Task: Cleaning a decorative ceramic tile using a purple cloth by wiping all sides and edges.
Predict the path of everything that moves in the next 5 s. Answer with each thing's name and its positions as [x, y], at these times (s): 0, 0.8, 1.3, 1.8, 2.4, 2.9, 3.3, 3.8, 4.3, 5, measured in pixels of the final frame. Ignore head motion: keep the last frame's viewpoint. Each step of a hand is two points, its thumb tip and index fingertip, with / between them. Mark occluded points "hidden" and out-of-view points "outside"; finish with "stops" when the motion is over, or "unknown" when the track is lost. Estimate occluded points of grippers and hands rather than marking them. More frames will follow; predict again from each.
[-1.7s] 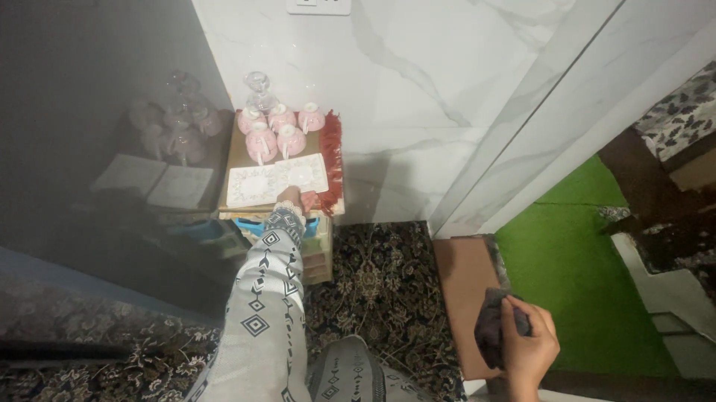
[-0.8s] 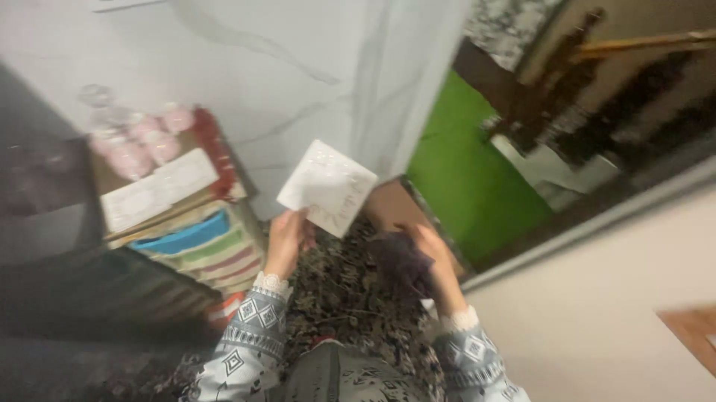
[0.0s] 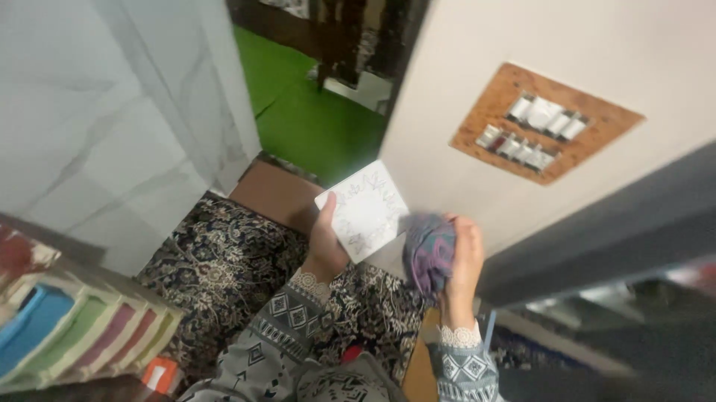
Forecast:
white square decorative ceramic tile: [364, 210] [449, 250] [459, 250] [463, 259] [483, 274] [455, 272] [457, 288] [449, 304] [453, 316] [461, 337]
purple patterned cloth: [430, 255] [430, 268] [444, 266] [447, 278] [473, 289] [472, 310] [540, 322] [482, 373] [443, 389] [477, 314]
left hand: [330, 194]/[363, 188] [399, 232]/[438, 248] [395, 235]/[439, 242] [411, 235]/[463, 236] [411, 277]/[463, 297] [389, 276]/[431, 244] [389, 284]/[437, 252] [416, 283]/[448, 266] [406, 276]/[466, 265] [416, 305]/[466, 285]
right hand: [464, 221]/[451, 218] [428, 293]/[431, 265] [433, 300]/[435, 270] [436, 309]/[441, 285] [450, 322]/[457, 301] [457, 338]/[463, 324] [517, 313]/[566, 314] [484, 368]/[506, 345] [450, 395]/[448, 368] [472, 323]/[473, 305]

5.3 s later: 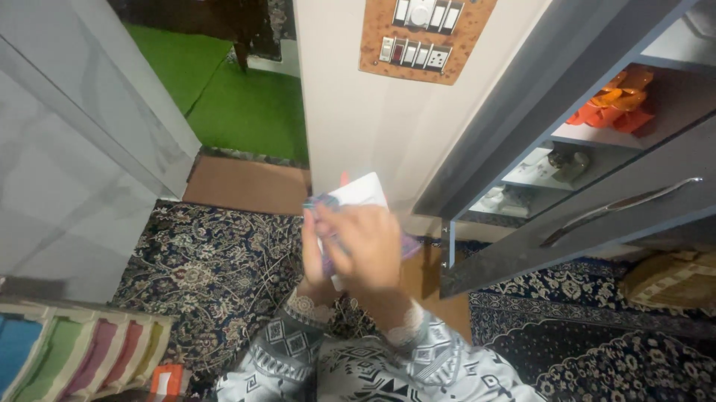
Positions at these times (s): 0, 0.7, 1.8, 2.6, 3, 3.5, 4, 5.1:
white square decorative ceramic tile: [356, 218] [333, 214] [351, 231] [314, 229] [320, 229] [308, 229] [328, 237] [310, 228]
purple patterned cloth: [328, 223] [329, 258] [331, 221] [338, 209] [342, 212] [325, 263] [354, 223] [344, 216]
left hand: [314, 212]/[355, 192] [285, 210]/[325, 182] [310, 216]/[357, 191] [268, 223]/[307, 174] [286, 232]/[315, 174] [274, 233]/[299, 174] [294, 252]/[333, 180] [285, 252]/[306, 169]
right hand: [340, 226]/[335, 215] [342, 273]/[337, 248] [336, 231]/[337, 201] [340, 213]/[342, 201] [341, 208]/[343, 197] [328, 263]/[324, 256] [355, 217]/[357, 207] [339, 211]/[342, 199]

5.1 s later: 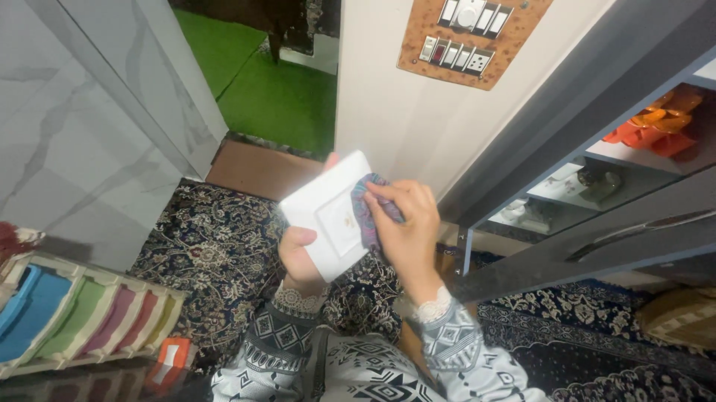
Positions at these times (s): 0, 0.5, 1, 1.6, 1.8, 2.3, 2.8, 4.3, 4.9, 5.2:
white square decorative ceramic tile: [337, 216] [313, 206] [326, 216] [328, 219] [332, 209] [307, 206] [301, 210] [313, 204] [352, 202] [332, 218]
purple patterned cloth: [370, 208] [327, 250] [341, 224] [323, 191] [316, 214] [287, 218] [295, 222] [357, 234] [386, 242] [354, 247]
left hand: [312, 235]/[337, 158] [284, 217]/[296, 154] [294, 216]/[316, 159] [271, 205]/[323, 171] [279, 202]/[322, 178] [255, 205]/[291, 186] [242, 192]/[294, 168] [276, 218]/[281, 159] [318, 214]/[338, 195] [276, 212]/[331, 192]
right hand: [366, 202]/[370, 190] [327, 252]/[327, 238] [345, 210]/[351, 202] [330, 226]/[322, 192] [312, 246]/[299, 211] [285, 252]/[274, 214] [290, 253]/[281, 217] [350, 243]/[355, 218] [376, 229]/[391, 206] [351, 271]/[337, 260]

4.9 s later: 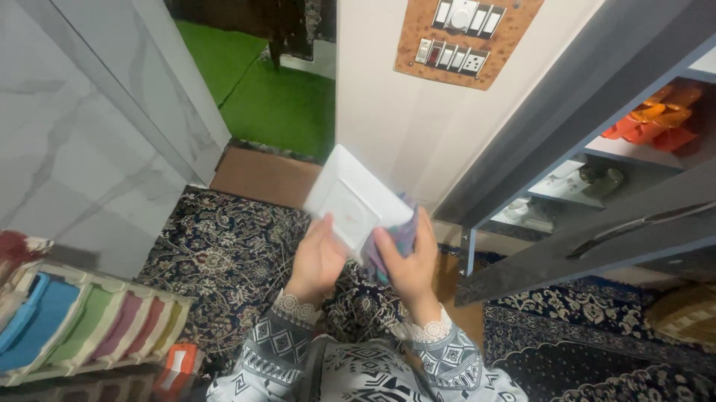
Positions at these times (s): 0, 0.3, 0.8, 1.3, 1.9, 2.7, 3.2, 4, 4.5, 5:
white square decorative ceramic tile: [356, 203] [336, 220] [347, 221] [351, 224] [319, 231] [306, 227] [313, 232] [306, 233] [306, 229] [329, 244]
purple patterned cloth: [390, 242] [359, 247] [314, 242] [300, 246] [304, 203] [313, 214] [303, 214] [316, 231] [366, 208] [336, 214]
left hand: [322, 216]/[342, 197] [280, 215]/[335, 194] [293, 257]/[303, 225] [299, 244]/[318, 204] [263, 213]/[305, 183] [247, 216]/[299, 188] [264, 215]/[300, 195] [291, 236]/[314, 205] [302, 234]/[316, 210] [272, 229]/[328, 199]
right hand: [380, 229]/[395, 206] [356, 272]/[342, 261] [308, 277]/[300, 241] [309, 263]/[307, 222] [316, 212]/[293, 183] [327, 228]/[319, 197] [310, 224]/[305, 195] [365, 208]/[372, 188] [373, 226]/[390, 206] [322, 234]/[329, 204]

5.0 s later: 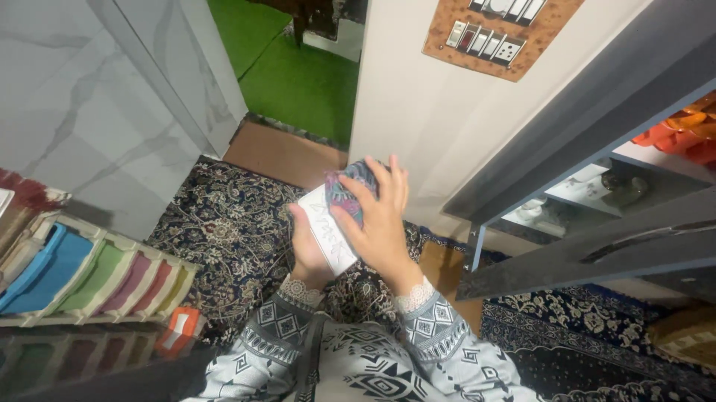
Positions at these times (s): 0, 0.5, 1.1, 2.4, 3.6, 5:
white square decorative ceramic tile: [341, 220] [340, 213] [331, 204] [354, 202] [336, 188] [339, 216]
purple patterned cloth: [351, 190] [350, 185] [341, 196] [338, 196] [296, 186] [365, 166]
left hand: [286, 199]/[344, 175] [284, 190]/[340, 174] [274, 177]/[338, 169] [304, 178]/[357, 177] [270, 196]/[303, 178] [277, 200]/[343, 170]
right hand: [336, 209]/[345, 179] [341, 201]/[355, 177] [335, 212]/[340, 199] [332, 213]/[339, 197] [300, 210]/[296, 193] [348, 182]/[358, 170]

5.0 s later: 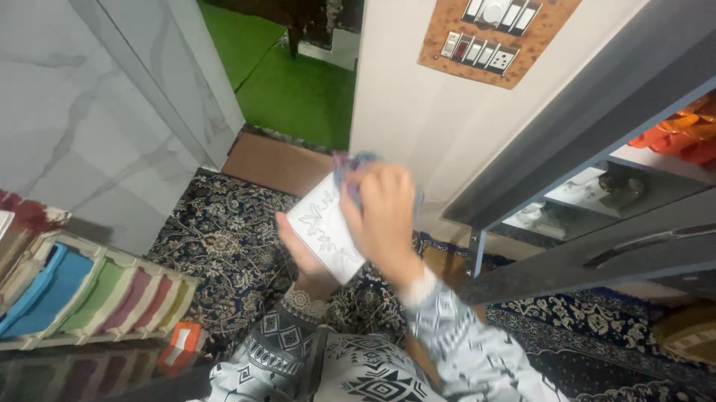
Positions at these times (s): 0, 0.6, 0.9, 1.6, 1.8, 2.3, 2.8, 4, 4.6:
white square decorative ceramic tile: [337, 226] [317, 208] [324, 205] [337, 236] [322, 223] [317, 219] [319, 212] [357, 222] [353, 229]
purple patterned cloth: [360, 176] [337, 182] [301, 226] [343, 185] [358, 204] [349, 242] [351, 235] [381, 216] [378, 187]
left hand: [275, 212]/[339, 181] [254, 196]/[315, 167] [269, 206]/[306, 199] [286, 214]/[332, 199] [262, 206]/[328, 185] [260, 187]/[330, 177] [263, 185]/[329, 173] [343, 218]/[359, 227] [334, 221]/[355, 232]
right hand: [345, 193]/[353, 180] [329, 206]/[334, 194] [298, 241]/[303, 229] [328, 210]/[332, 197] [349, 220]/[357, 209] [350, 265]/[352, 248] [355, 257]/[351, 239] [381, 210]/[399, 189] [368, 199]/[364, 186]

